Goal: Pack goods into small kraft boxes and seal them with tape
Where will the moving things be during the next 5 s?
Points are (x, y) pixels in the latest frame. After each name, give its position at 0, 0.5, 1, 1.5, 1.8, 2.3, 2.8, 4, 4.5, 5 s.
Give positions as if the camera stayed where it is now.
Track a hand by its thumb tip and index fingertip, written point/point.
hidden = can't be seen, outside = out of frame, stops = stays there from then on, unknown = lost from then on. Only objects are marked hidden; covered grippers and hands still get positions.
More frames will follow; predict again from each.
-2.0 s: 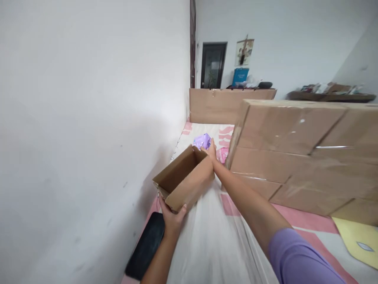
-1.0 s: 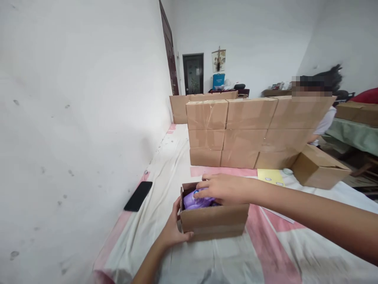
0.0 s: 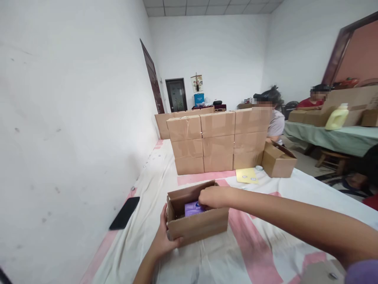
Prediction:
purple soft packet: (194, 209) (197, 204) (200, 200) hidden hidden hidden hidden hidden hidden hidden
left hand: (182, 238)/(167, 205) (179, 225)/(169, 202) (175, 212)/(168, 197) (171, 208)/(164, 194) (175, 207)/(180, 200) (201, 213)/(196, 197) stops
right hand: (206, 207)/(208, 210) (226, 202)/(217, 198) (218, 208)/(212, 200) (213, 200)/(212, 184) (213, 197)/(211, 199) (256, 188)/(249, 186) (250, 190)/(251, 190) (259, 194)/(266, 198) (261, 197)/(267, 198) (262, 200)/(268, 203)

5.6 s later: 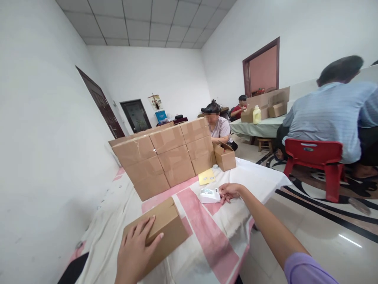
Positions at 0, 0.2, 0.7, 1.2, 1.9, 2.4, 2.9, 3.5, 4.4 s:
small kraft box: (156, 234) (157, 232) (160, 225) (161, 229) (162, 227) (157, 221) (149, 221) (149, 221) (149, 218)
strip of clear tape: hidden hidden (209, 189) (173, 202) (175, 202) (165, 203) (165, 203) (165, 203) hidden
small white label sticker: (211, 177) (211, 177) (211, 177) (211, 177) (211, 177) (211, 177) (211, 178) (184, 182) hidden
left hand: (156, 232)/(153, 217) (157, 232)/(153, 217) (170, 224)/(160, 216) (175, 224)/(161, 214) (173, 226)/(162, 216) (158, 223)/(155, 207) (199, 235)/(200, 232) (178, 221)/(180, 221) (161, 222)/(167, 201)
right hand: (219, 196)/(222, 193) (220, 199)/(222, 195) (211, 192)/(213, 193) (171, 204)/(170, 192) (169, 211)/(178, 203) (214, 179)/(216, 180) (213, 180)/(213, 179) (185, 182)/(186, 182) (174, 207)/(172, 199)

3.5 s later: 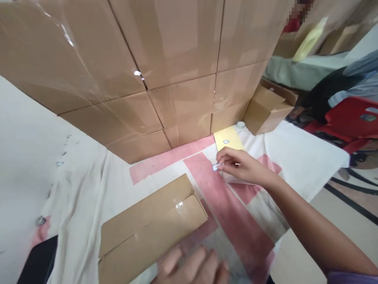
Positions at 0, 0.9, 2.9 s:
small kraft box: (151, 231) (155, 217) hidden
left hand: (219, 257)/(222, 256) (176, 232)/(186, 205) unknown
right hand: (218, 166)/(217, 163) (194, 202)/(187, 186) (196, 210)/(186, 186)

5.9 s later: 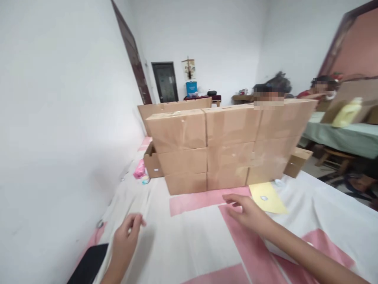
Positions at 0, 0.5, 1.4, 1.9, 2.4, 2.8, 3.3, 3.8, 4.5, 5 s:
small kraft box: (153, 162) (147, 157) (132, 154) (161, 250) outside outside outside outside outside outside
pink wet wipes pack: (141, 170) (135, 169) (124, 167) (76, 248) (142, 252) outside (180, 261) (170, 279) (211, 243) (223, 283)
right hand: (228, 207)/(223, 198) (145, 177)/(146, 161) (133, 169)/(133, 169) (204, 268)/(212, 253) outside/(283, 255) outside outside/(191, 276) outside outside/(205, 226) outside/(193, 272)

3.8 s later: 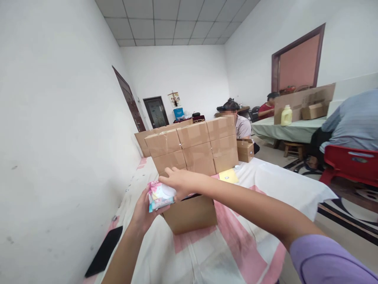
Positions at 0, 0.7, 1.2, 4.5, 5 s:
pink wet wipes pack: (161, 196) (176, 181) (182, 196) hidden (182, 203)
left hand: (154, 185)/(161, 183) (172, 217)/(174, 209) (172, 223)/(175, 217) unknown
right hand: (176, 200)/(162, 184) (181, 183)/(171, 167) (179, 196)/(169, 186) unknown

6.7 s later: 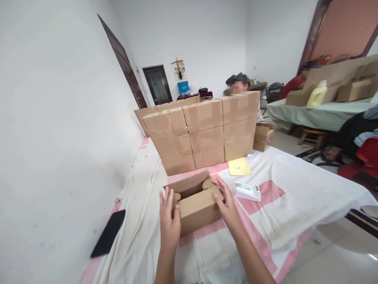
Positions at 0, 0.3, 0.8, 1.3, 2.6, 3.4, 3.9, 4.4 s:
small kraft box: (194, 203) (192, 203) (194, 200) (192, 200) (190, 200) (189, 197) stops
left hand: (176, 205)/(173, 190) (176, 204)/(179, 184) (194, 209)/(190, 194) (195, 210)/(190, 197) (195, 212)/(189, 194) stops
right hand: (216, 192)/(215, 179) (217, 196)/(213, 181) (238, 191)/(234, 183) (247, 185)/(254, 189) (254, 192)/(259, 190) (255, 192)/(263, 188) (258, 189)/(266, 189) (258, 190)/(265, 190)

